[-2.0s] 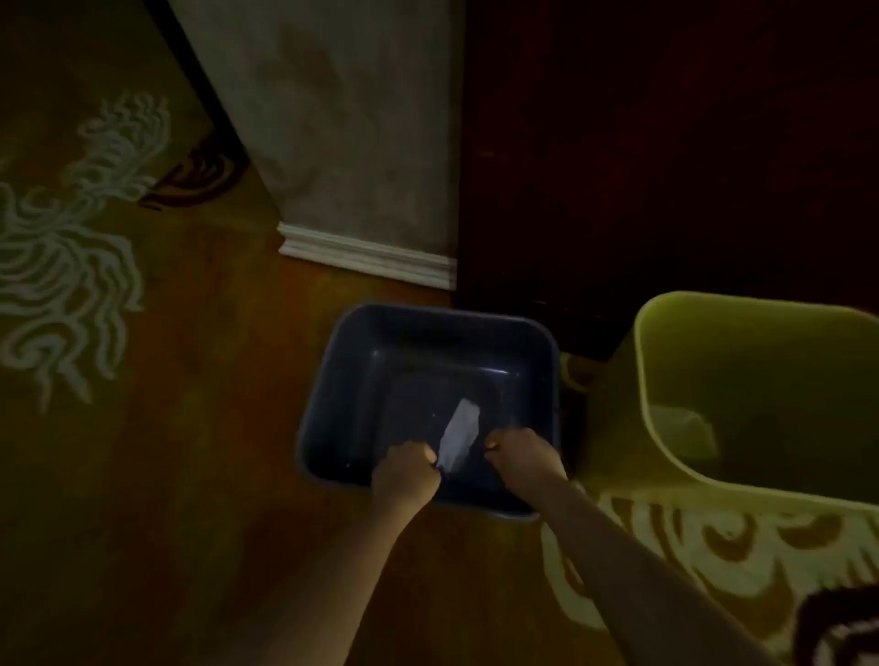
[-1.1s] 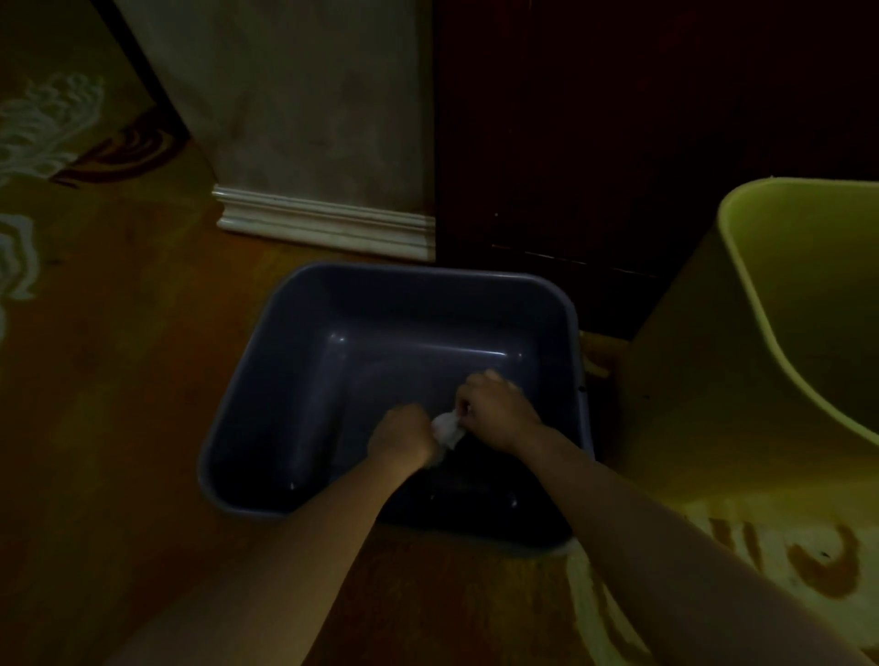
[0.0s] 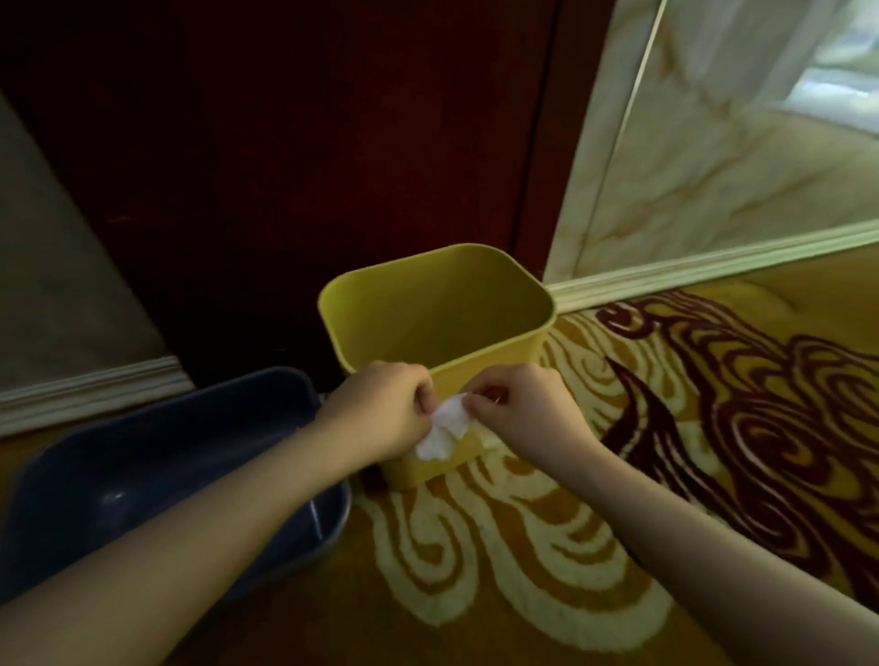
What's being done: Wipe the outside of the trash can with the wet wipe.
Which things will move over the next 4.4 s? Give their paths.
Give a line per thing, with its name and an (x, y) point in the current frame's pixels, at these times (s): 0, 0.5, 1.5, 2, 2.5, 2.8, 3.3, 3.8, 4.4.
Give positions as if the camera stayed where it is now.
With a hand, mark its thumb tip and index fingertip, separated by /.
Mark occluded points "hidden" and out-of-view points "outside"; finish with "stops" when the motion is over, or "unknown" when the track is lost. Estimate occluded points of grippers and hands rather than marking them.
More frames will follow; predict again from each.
white wet wipe: (444, 427) (562, 410) (540, 353) (526, 349) (622, 500) (568, 354) (645, 430) (612, 378) (600, 367)
yellow plastic trash can: (435, 350) (461, 364) (498, 407) (498, 408) (496, 406) (506, 411) (505, 413) (501, 415) (487, 387)
left hand: (428, 411)/(434, 414) (512, 357)/(501, 362) (483, 301)/(486, 315) (488, 307)/(483, 311) (486, 305)/(481, 309) (498, 310)/(497, 320) (497, 311)/(490, 319) (490, 312)/(486, 322) (444, 337)/(453, 344)
right hand: (464, 395)/(457, 397) (593, 408)/(581, 414) (546, 350)/(549, 351) (531, 350)/(532, 352) (643, 486)/(640, 495) (576, 351)/(576, 351) (664, 428)/(662, 430) (616, 367)/(615, 366) (617, 348)/(615, 351)

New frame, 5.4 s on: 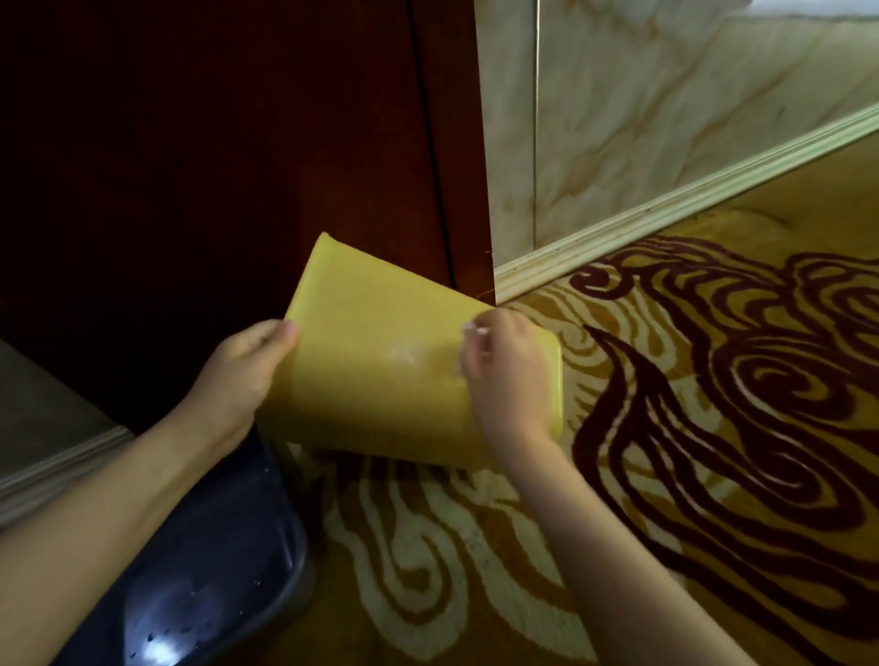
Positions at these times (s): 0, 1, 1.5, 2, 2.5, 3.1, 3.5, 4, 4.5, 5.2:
white wet wipe: (474, 330) (367, 326) (558, 386) (380, 345) (491, 356) (359, 362) (550, 401) (549, 379) (578, 353) (376, 387)
yellow plastic trash can: (405, 364) (417, 372) (409, 379) (414, 375) (408, 374) (410, 377) (413, 373) (420, 388) (402, 365) (398, 429)
left hand: (293, 318)/(321, 326) (332, 260)/(349, 271) (329, 265)/(341, 271) (341, 261)/(351, 266) (327, 267)/(339, 270) (342, 270)/(361, 271) (338, 276)/(355, 290) (349, 272)/(354, 283) (320, 270)/(338, 273) (326, 369)/(331, 360)
right hand: (471, 322)/(471, 325) (379, 327)/(382, 324) (549, 400)/(551, 402) (381, 344)/(386, 339) (491, 364)/(490, 360) (368, 369)/(367, 364) (550, 402)/(551, 399) (552, 374)/(553, 372) (578, 349)/(578, 350) (378, 383)/(381, 379)

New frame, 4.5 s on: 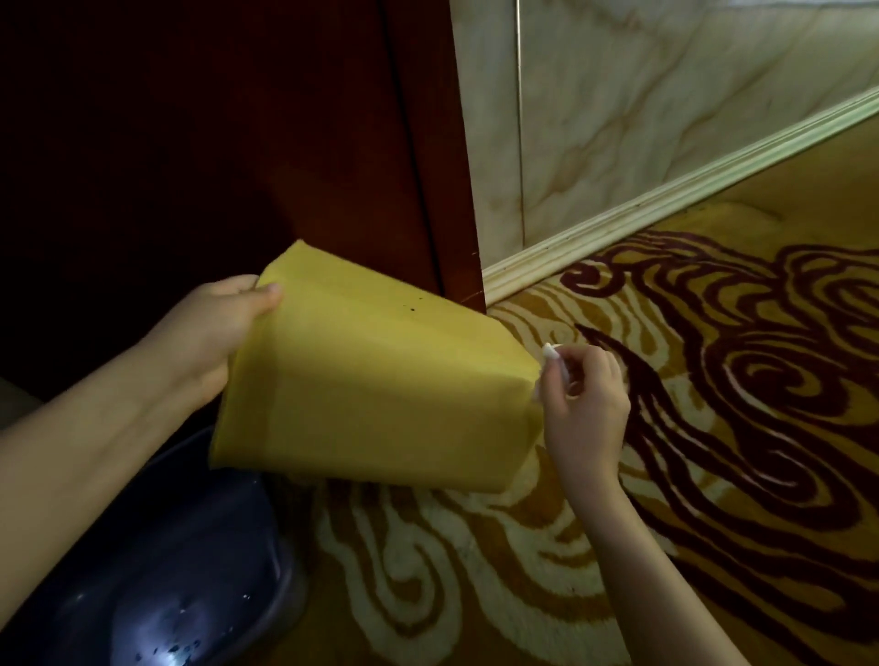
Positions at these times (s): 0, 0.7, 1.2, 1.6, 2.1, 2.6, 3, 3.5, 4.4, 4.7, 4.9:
white wet wipe: (555, 358) (347, 402) (521, 428) (474, 378) (504, 403) (477, 376) (504, 413) (478, 398) (553, 456) (574, 462) (580, 427)
yellow plastic trash can: (374, 378) (373, 444) (378, 431) (377, 436) (377, 432) (383, 432) (379, 432) (382, 428) (389, 423) (390, 437) (376, 409)
left hand: (281, 283)/(302, 285) (295, 385)/(301, 375) (316, 372)/(320, 358) (313, 380)/(316, 365) (314, 380)/(319, 366) (322, 380)/(328, 367) (318, 379)/(324, 373) (330, 356)/(337, 340) (346, 308)/(351, 323) (346, 317)/(348, 320) (319, 300)/(337, 307)
right hand: (555, 354)/(555, 355) (350, 398)/(353, 393) (524, 421)/(522, 419) (476, 376)/(475, 367) (513, 395)/(504, 401) (479, 375)/(477, 365) (509, 410)/(505, 419) (483, 405)/(483, 394) (561, 449)/(556, 446) (584, 447)/(585, 442) (599, 418)/(593, 408)

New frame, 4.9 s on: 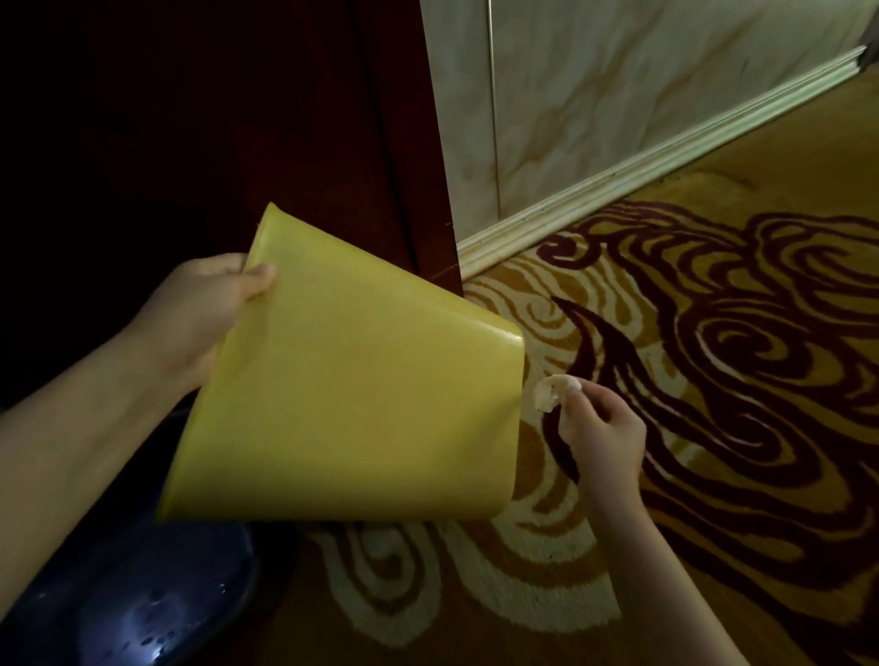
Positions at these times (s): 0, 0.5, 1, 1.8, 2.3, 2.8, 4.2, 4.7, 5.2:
white wet wipe: (555, 391) (504, 347) (508, 372) (465, 396) (429, 454) (510, 478) (536, 394) (390, 315) (541, 367)
yellow plastic trash can: (343, 378) (336, 394) (335, 395) (337, 394) (337, 396) (349, 415) (342, 386) (355, 382) (351, 379)
left hand: (276, 261)/(296, 268) (235, 318)/(263, 299) (267, 245)/(300, 284) (248, 210)/(275, 289) (252, 204)/(278, 275) (265, 227)/(278, 294) (257, 303)/(272, 287) (278, 294)/(294, 282) (280, 277)/(292, 267)
right hand: (574, 382)/(568, 372) (505, 353)/(501, 337) (498, 381)/(503, 371) (466, 412)/(463, 399) (431, 468)/(427, 456) (507, 486)/(502, 476) (550, 389)/(551, 385) (391, 339)/(386, 324) (554, 369)/(552, 356)

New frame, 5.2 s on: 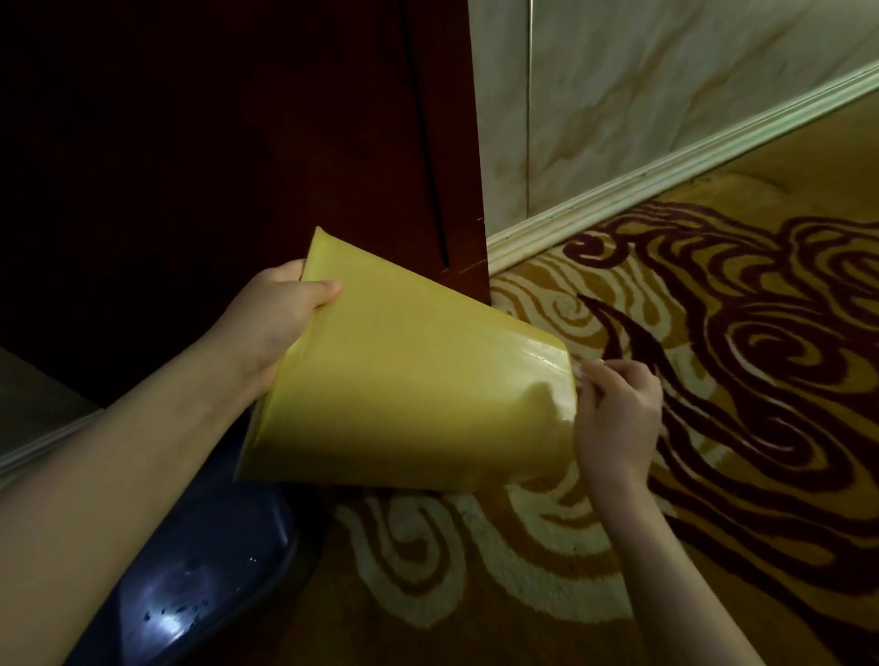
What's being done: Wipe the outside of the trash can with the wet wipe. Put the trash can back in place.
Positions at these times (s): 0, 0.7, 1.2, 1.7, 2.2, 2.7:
white wet wipe: (581, 371) (594, 422) (536, 386) (504, 458) (478, 448) (545, 416)
yellow plastic trash can: (401, 375) (386, 383) (351, 418) (361, 431) (389, 392) (409, 363)
left hand: (339, 275)/(351, 266) (313, 286)/(325, 274) (254, 372)/(263, 336) (363, 303)/(369, 326) (325, 309)/(352, 308) (354, 410)/(357, 419)
right hand: (595, 373)/(592, 360) (594, 423)/(595, 411) (534, 390)/(532, 371) (502, 472)/(496, 459) (478, 452)/(472, 442) (544, 420)/(540, 410)

